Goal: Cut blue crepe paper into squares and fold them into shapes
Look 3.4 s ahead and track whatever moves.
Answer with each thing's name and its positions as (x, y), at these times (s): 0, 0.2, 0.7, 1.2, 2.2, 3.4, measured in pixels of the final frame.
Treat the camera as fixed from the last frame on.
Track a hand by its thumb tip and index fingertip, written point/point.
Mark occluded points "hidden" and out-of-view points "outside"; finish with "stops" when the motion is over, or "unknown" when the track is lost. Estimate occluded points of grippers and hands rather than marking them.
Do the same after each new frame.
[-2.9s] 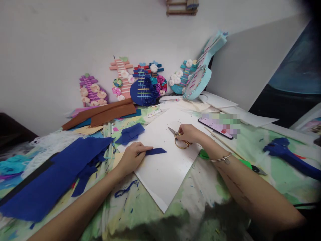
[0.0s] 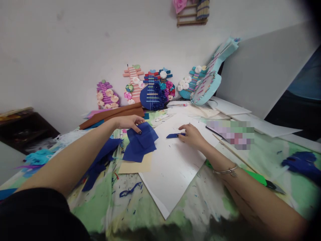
stack of blue crepe paper squares: (140, 141) (145, 141) (148, 161) (140, 156) (139, 149) (139, 149)
single blue crepe paper square: hidden hidden (157, 158) (164, 155) (171, 161) (169, 162)
left hand: (144, 134)/(147, 130) (149, 134)/(156, 128) (154, 149)/(158, 140) (144, 142)/(148, 136) (156, 193)/(166, 163) (157, 171)/(167, 172)
right hand: (178, 135)/(178, 130) (170, 133)/(167, 132) (165, 153)/(164, 141) (176, 155)/(173, 148) (173, 175)/(165, 157) (183, 157)/(173, 150)

